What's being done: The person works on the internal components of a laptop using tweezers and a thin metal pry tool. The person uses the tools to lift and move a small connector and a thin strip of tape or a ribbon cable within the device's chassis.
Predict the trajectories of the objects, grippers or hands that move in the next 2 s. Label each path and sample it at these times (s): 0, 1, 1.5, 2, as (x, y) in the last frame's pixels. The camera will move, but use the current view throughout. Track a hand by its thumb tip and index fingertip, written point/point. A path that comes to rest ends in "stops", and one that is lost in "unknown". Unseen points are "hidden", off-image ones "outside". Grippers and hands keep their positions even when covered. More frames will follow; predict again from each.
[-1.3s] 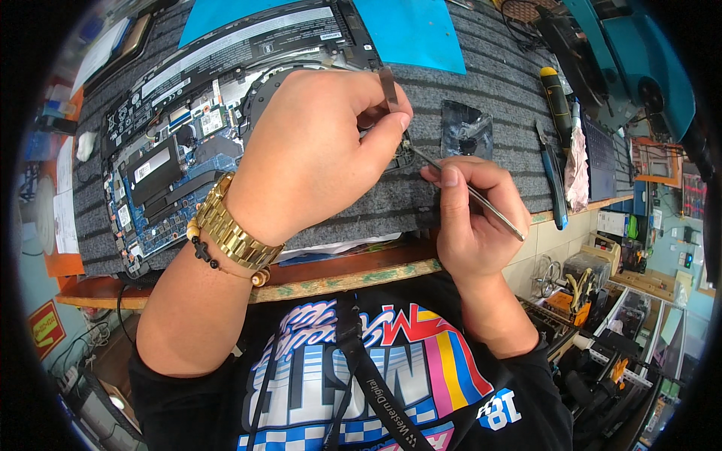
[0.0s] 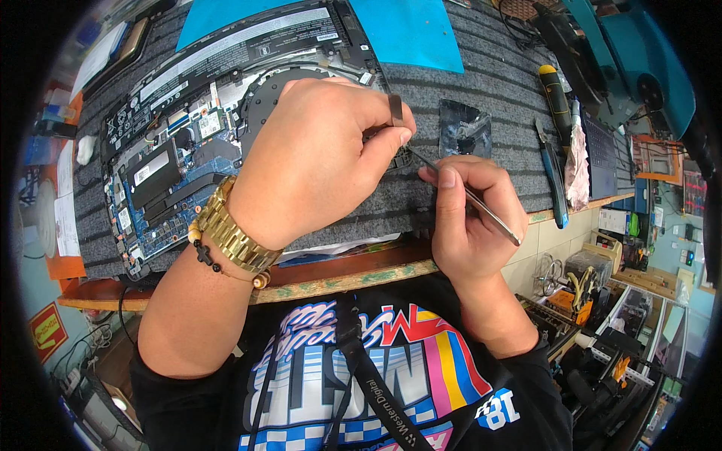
metal tweezers: (466, 195) (471, 180) (467, 173) (460, 154)
thin flat metal pry tool: (398, 118) (397, 115) (394, 110) (394, 101)
left hand: (403, 133)/(401, 125) (400, 130)/(399, 122) (400, 127)/(395, 120) (393, 120)/(390, 115)
right hand: (440, 168)/(445, 171) (434, 157)/(435, 159) (425, 148)/(428, 152) (419, 139)/(424, 146)

